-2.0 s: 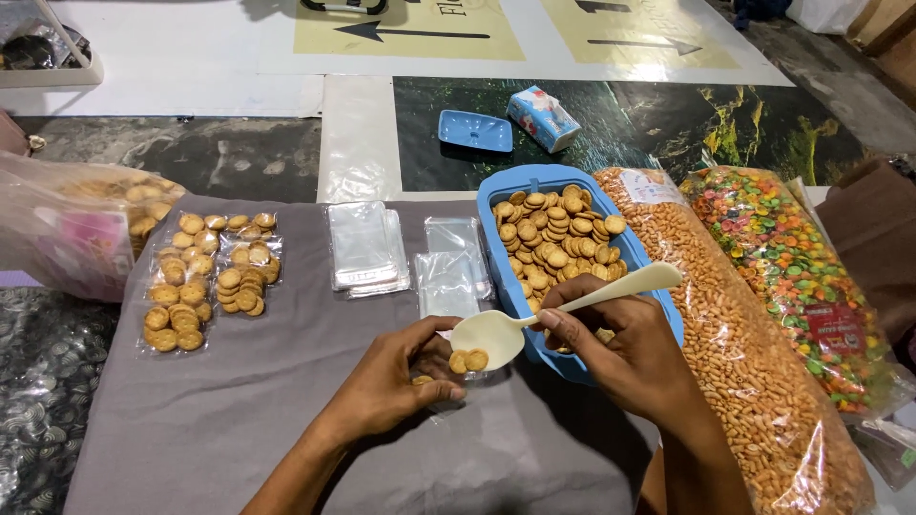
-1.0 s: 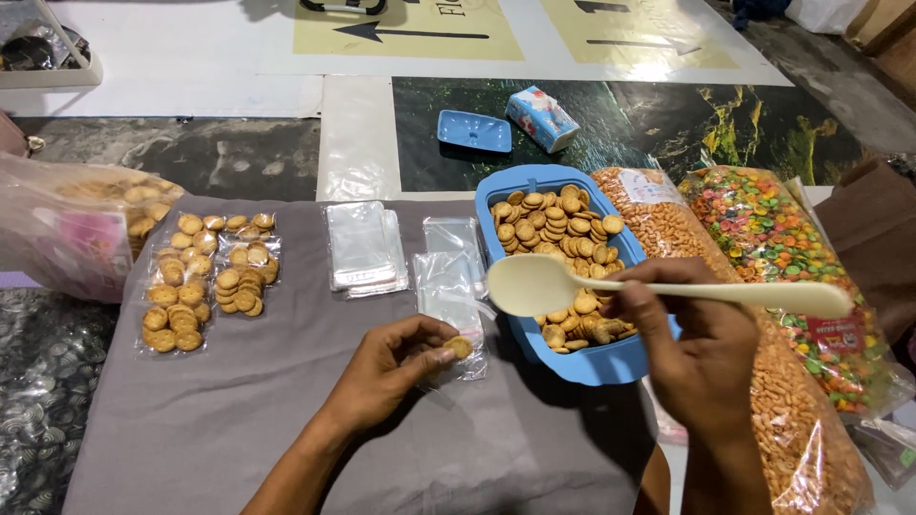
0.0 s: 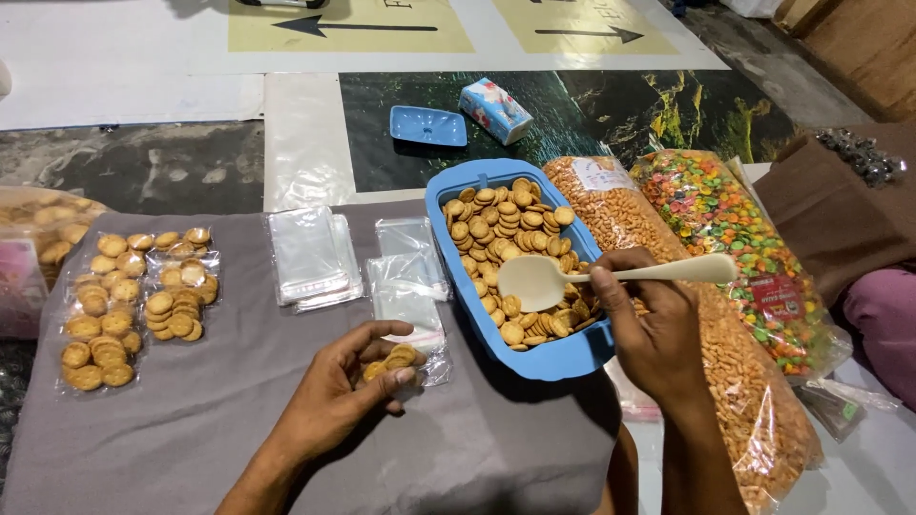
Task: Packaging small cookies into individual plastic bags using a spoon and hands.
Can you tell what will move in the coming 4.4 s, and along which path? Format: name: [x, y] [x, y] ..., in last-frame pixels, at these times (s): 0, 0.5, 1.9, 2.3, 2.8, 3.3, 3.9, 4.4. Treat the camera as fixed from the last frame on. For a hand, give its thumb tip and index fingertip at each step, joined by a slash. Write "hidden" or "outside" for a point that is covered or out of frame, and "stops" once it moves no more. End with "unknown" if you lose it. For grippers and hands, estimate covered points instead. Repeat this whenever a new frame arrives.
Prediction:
cream plastic spoon: [613, 276] [636, 246] [573, 253] [572, 257] [602, 254] [569, 268] [556, 276] [538, 285]
small clear bag of cookies: [391, 366] [393, 372] [392, 376] [391, 376] [392, 383] [393, 395] stops
left hand: [408, 377]/[414, 331] [408, 377]/[413, 333] [408, 384]/[414, 334] [406, 383]/[413, 334] [410, 389]/[419, 335] [408, 407]/[428, 337] stops
right hand: [598, 277]/[590, 276] [620, 242]/[618, 233] [564, 249]/[562, 248] [562, 256]/[558, 253] [603, 247]/[590, 246] [574, 262]/[561, 259] [560, 275]/[547, 275] [539, 286]/[525, 283]

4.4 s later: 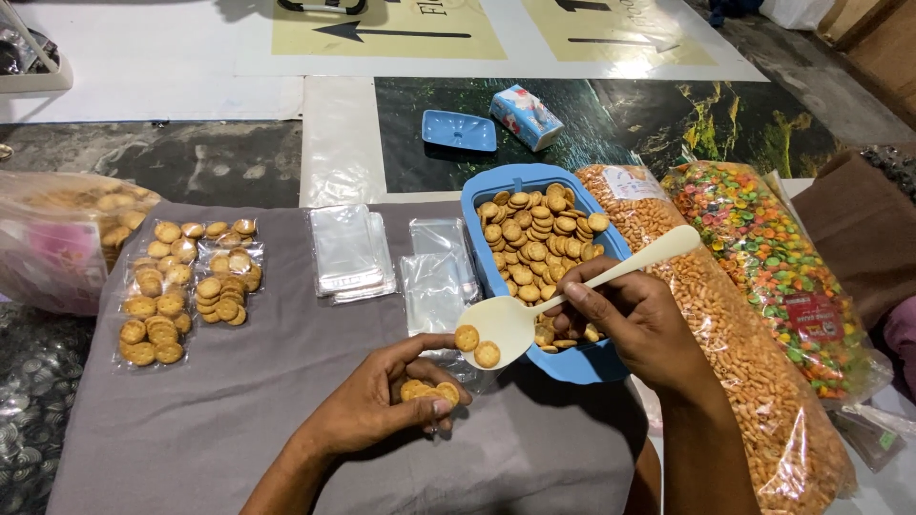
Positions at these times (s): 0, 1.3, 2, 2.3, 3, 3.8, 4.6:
cream plastic spoon: [575, 292] [654, 254] [621, 228] [609, 222] [602, 226] [592, 235] [630, 245]
small clear bag of cookies: [428, 395] [424, 361] stops
left hand: [446, 407]/[463, 343] [435, 366]/[448, 330] [432, 361]/[441, 329] [433, 362]/[442, 330] stops
right hand: [576, 293]/[561, 289] [636, 252]/[633, 243] [611, 225]/[609, 227] [597, 221]/[595, 218] [593, 226]/[588, 220] [580, 234]/[576, 231] [619, 243]/[614, 237]

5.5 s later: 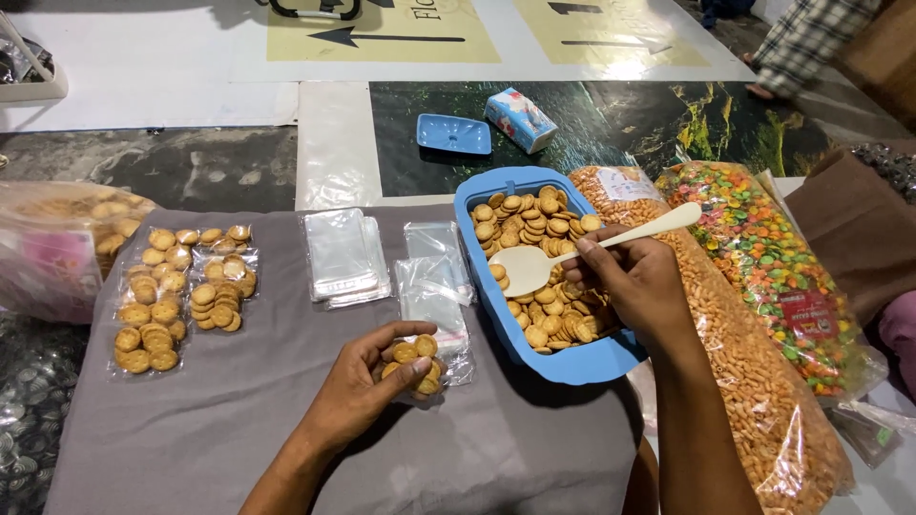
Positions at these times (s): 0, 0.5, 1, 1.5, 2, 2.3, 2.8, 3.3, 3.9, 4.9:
cream plastic spoon: [590, 249] [614, 241] [577, 257] [563, 267] [546, 280] [561, 267] [646, 275] [610, 328] [600, 346] [600, 346]
small clear bag of cookies: [412, 365] [413, 369] [421, 385] [422, 385] [422, 384] [424, 371] [392, 331] [384, 335] [374, 334] [343, 336]
left hand: [425, 369]/[436, 332] [429, 375]/[439, 335] [438, 398]/[448, 341] [441, 395]/[452, 345] [442, 396]/[449, 347] [441, 402]/[450, 343] [378, 317]/[392, 303] [393, 335]/[399, 318] [398, 346]/[392, 317] [367, 347]/[358, 301]
right hand: [586, 246]/[581, 244] [625, 234]/[613, 231] [583, 253]/[571, 255] [566, 267]/[554, 263] [544, 289]/[532, 282] [554, 278]/[540, 263] [671, 271]/[649, 263] [671, 326]/[676, 323] [769, 394]/[716, 345] [356, 319]/[359, 317]

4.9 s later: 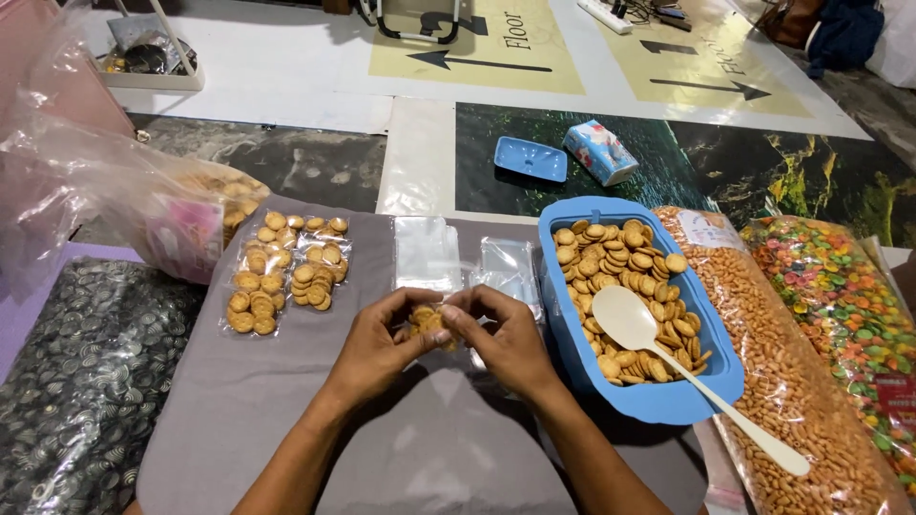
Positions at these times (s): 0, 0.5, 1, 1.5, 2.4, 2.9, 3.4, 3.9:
small clear bag of cookies: [431, 328] [444, 328] [442, 331] [442, 334] [439, 333] [439, 329] [435, 323] [425, 351]
left hand: [452, 341]/[447, 298] [443, 320]/[442, 302] [436, 305]/[440, 310] [435, 311]/[438, 304] [401, 288]/[437, 296] [431, 321]/[433, 314] [424, 301]/[429, 304] [433, 310]/[437, 321]
right hand: [446, 313]/[447, 312] [457, 311]/[451, 309] [461, 306]/[452, 311] [462, 314]/[455, 307] [471, 327]/[448, 321] [465, 314]/[450, 299] [456, 318]/[453, 309] [439, 348]/[420, 319]

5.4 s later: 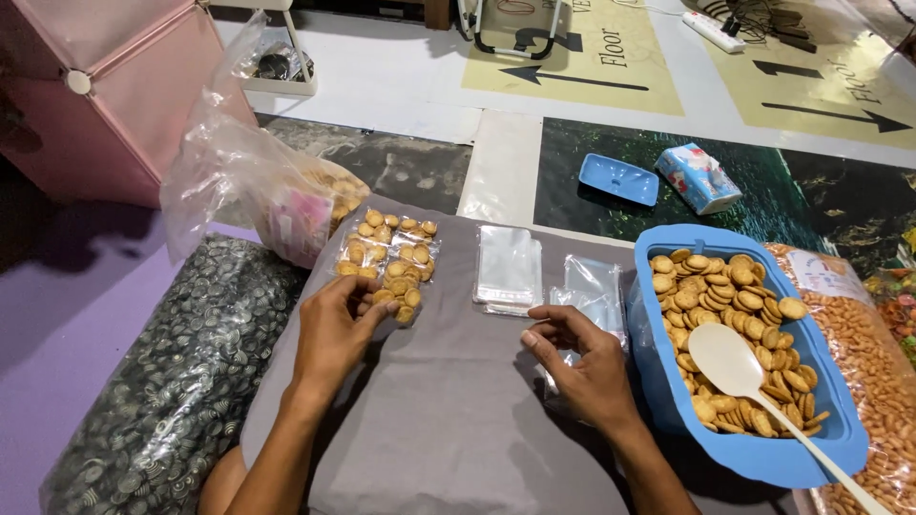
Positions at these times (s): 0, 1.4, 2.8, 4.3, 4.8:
left hand: [392, 308]/[381, 294] [500, 362]/[496, 350] [558, 354]/[560, 351] [544, 371]/[565, 337] [544, 370]/[565, 335]
right hand: [526, 343]/[529, 317] [573, 348]/[576, 321] [583, 396]/[586, 356] [584, 388]/[588, 370] [589, 389]/[591, 376]

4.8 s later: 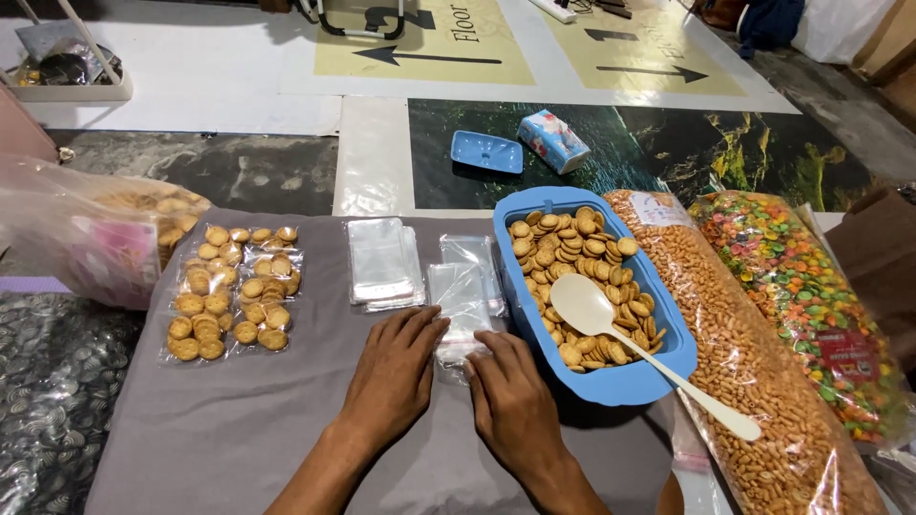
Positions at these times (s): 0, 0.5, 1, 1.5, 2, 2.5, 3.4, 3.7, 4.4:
cream plastic spoon: [646, 355] [646, 355] [646, 355] [646, 355] [646, 355] [646, 355] [629, 306] [632, 262] [615, 264]
empty clear plastic bag: [459, 303] [447, 374] [456, 366] [453, 373] [443, 394] [433, 390] [428, 372] stops
left hand: [430, 360]/[444, 320] [400, 342]/[462, 354] [448, 368]/[447, 374] [450, 371]/[434, 387] [414, 351]/[462, 362] [451, 390]/[445, 387] [438, 344]/[440, 383] [439, 347]/[445, 375] [448, 362]/[442, 379]
right hand: [470, 369]/[470, 355] [480, 371]/[463, 371] [478, 363]/[477, 338] [474, 366]/[479, 334] [473, 403]/[473, 402] [680, 394]/[719, 379] [645, 315]/[640, 301] [654, 272]/[645, 260] [640, 273]/[628, 263]

